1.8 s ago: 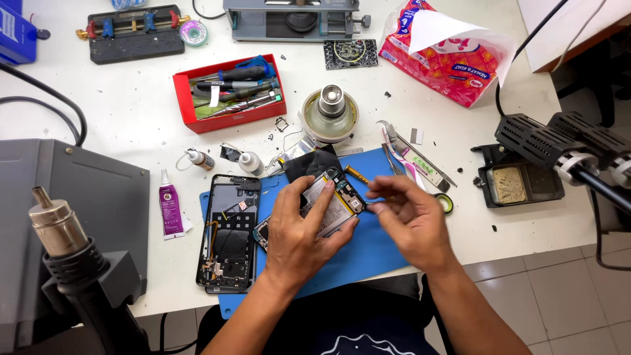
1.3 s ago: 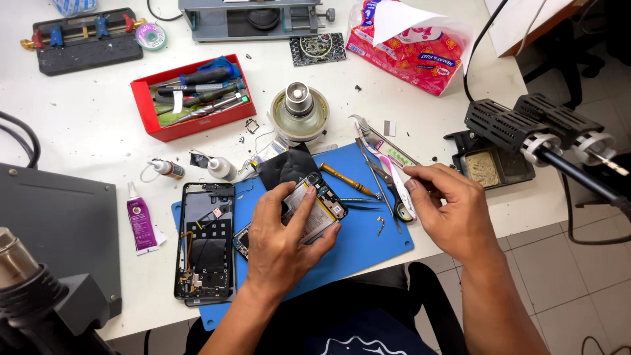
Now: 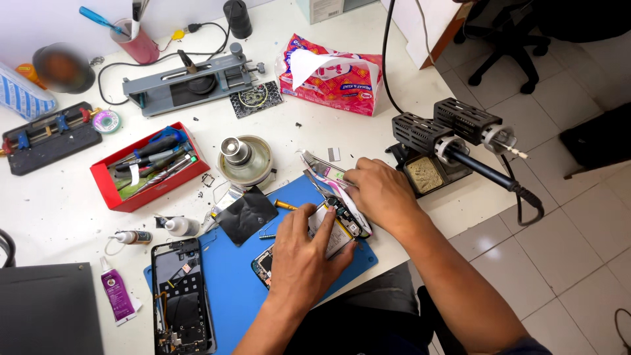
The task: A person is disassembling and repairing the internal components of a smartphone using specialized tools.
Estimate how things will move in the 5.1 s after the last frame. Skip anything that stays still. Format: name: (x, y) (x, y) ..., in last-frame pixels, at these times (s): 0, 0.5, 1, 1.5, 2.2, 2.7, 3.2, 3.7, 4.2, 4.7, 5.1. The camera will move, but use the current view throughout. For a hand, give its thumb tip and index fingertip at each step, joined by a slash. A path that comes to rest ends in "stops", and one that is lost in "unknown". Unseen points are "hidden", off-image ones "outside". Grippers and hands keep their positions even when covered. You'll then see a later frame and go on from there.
opened smartphone with exposed battery: (310, 242) (298, 247) (252, 282) (250, 284) (265, 274) stops
flat metal pry tool with label: (333, 175) (341, 168) (313, 226) (288, 226) (332, 241) (329, 255) (318, 263) (331, 229) (331, 235) (333, 237) (336, 240)
left hand: (353, 240)/(331, 209) (344, 246)/(322, 215) (296, 274)/(270, 244) (296, 285)/(271, 251) (306, 268)/(285, 238) stops
right hand: (347, 186)/(349, 182) (363, 185)/(361, 183) (315, 245)/(311, 222) (300, 231)/(292, 224) (322, 249)/(332, 228) (324, 251)/(327, 243) (317, 253)/(320, 250) (323, 232)/(324, 229) stops

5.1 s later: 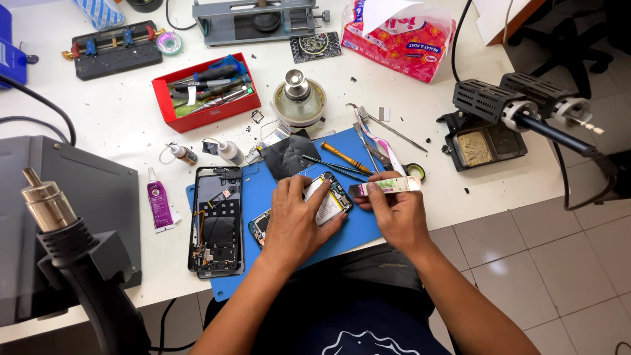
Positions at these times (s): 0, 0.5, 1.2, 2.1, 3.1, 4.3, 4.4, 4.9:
flat metal pry tool with label: (386, 186) (387, 189) (387, 193) (387, 194) (386, 199) (385, 187) (383, 187) (380, 181)
left hand: (341, 215)/(329, 186) (342, 216)/(330, 185) (346, 216)/(329, 185) (344, 216)/(328, 184) (344, 216)/(326, 183) (342, 207)/(319, 177) stops
right hand: (370, 184)/(367, 184) (368, 186)/(366, 186) (370, 192)/(367, 188) (368, 194)/(367, 189) (366, 199)/(365, 191) (366, 188)/(364, 178) (364, 186)/(361, 177) (362, 182)/(359, 173)

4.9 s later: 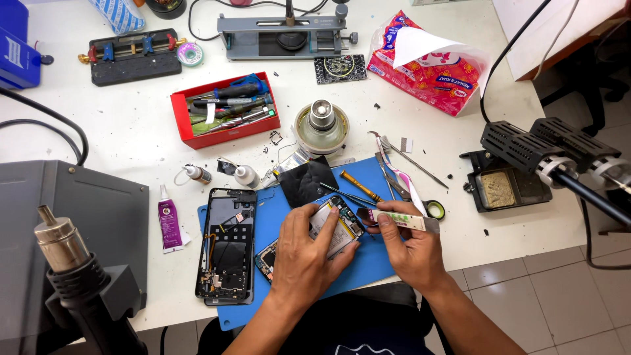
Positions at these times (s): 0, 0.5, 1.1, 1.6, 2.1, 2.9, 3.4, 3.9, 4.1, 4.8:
flat metal pry tool with label: (399, 219) (402, 223) (392, 222) (395, 213) (396, 200) (394, 196) (392, 195) (393, 196) (391, 196) (398, 206)
left hand: (356, 241)/(336, 209) (351, 236)/(330, 207) (352, 237)/(331, 207) (355, 240)/(332, 211) (356, 243)/(333, 212) (356, 243)/(329, 213) (355, 242)/(327, 214) stops
right hand: (380, 219)/(377, 207) (387, 219)/(381, 204) (369, 222)/(368, 210) (372, 215)/(370, 202) (376, 205)/(368, 202) (375, 203)/(370, 197) (376, 203)/(370, 195) (374, 201)/(369, 195) (376, 200)/(371, 194) (376, 210)/(368, 203)

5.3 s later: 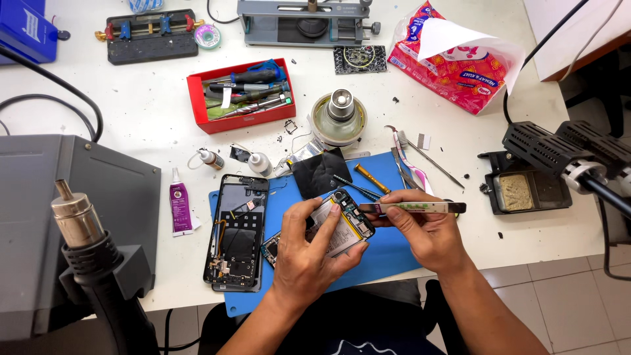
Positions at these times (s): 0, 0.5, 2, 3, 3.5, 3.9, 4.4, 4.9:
flat metal pry tool with label: (413, 207) (414, 209) (414, 221) (402, 202) (386, 202) (389, 213) (397, 247) (398, 221)
left hand: (365, 241)/(337, 207) (366, 234)/(340, 203) (363, 230)/(340, 196) (363, 235)/(344, 199) (358, 236)/(343, 196) (358, 235)/(341, 192) stops
right hand: (389, 212)/(380, 203) (388, 209)/(382, 200) (386, 218)/(382, 208) (377, 216)/(368, 212) (370, 209)/(355, 212) (370, 211)/(354, 216) (379, 232)/(361, 232) (371, 213)/(366, 210)

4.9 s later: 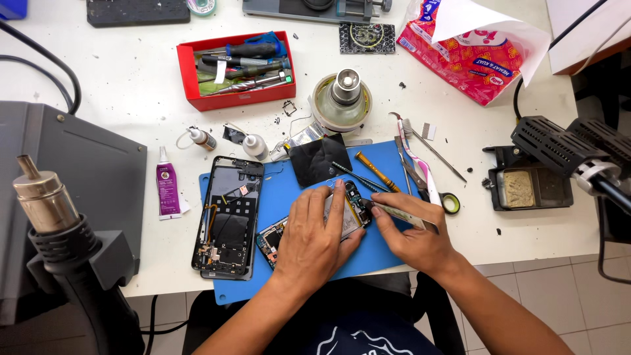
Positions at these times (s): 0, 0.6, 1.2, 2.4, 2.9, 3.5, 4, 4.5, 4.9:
opened smartphone with exposed battery: (314, 224) (315, 224) (315, 222) (324, 196) (334, 217) (332, 220) (333, 228) stops
flat metal pry tool with label: (401, 215) (410, 196) (410, 180) (389, 202) (378, 163) (377, 179) (383, 181) (353, 200) (345, 208)
left hand: (358, 226)/(342, 182) (359, 227)/(340, 185) (358, 225)/(340, 181) (347, 198)/(314, 152) (306, 182)/(292, 145) (295, 191)/(302, 176) (293, 187)/(309, 195) stops
right hand: (374, 206)/(369, 202) (381, 195)/(379, 185) (376, 187)/(372, 181) (358, 181)/(357, 168) (340, 148)/(342, 145) (342, 161)/(337, 151) (357, 169)/(345, 154) (320, 185)/(314, 175) (316, 190)/(307, 182)

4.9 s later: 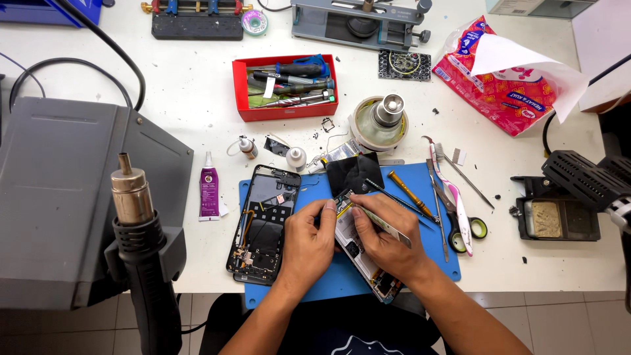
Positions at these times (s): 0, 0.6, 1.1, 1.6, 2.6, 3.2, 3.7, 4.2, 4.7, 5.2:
opened smartphone with exposed battery: (363, 246) (362, 248) (365, 251) (366, 250) (365, 247) (363, 247) (374, 230) (386, 230) (357, 227) (344, 230)
flat metal pry tool with label: (383, 224) (360, 240) (376, 217) (394, 205) (412, 217) (412, 212) (447, 206) (466, 213) (464, 214) (439, 211)
left hand: (327, 203)/(341, 211) (325, 204)/(340, 213) (322, 206)/(339, 218) (323, 207)/(339, 218) (317, 208)/(342, 213) (343, 223)/(347, 207) (365, 204)/(352, 185) (418, 240)/(354, 173) (359, 256)/(373, 194) (349, 256)/(373, 203)
right hand: (355, 205)/(347, 196) (342, 215)/(333, 210) (351, 205)/(343, 201) (365, 201)/(357, 195) (383, 202)/(374, 193) (382, 205)/(378, 192) (413, 195)/(408, 181) (437, 202)/(433, 188) (437, 210)/(432, 198) (409, 210)/(401, 197)

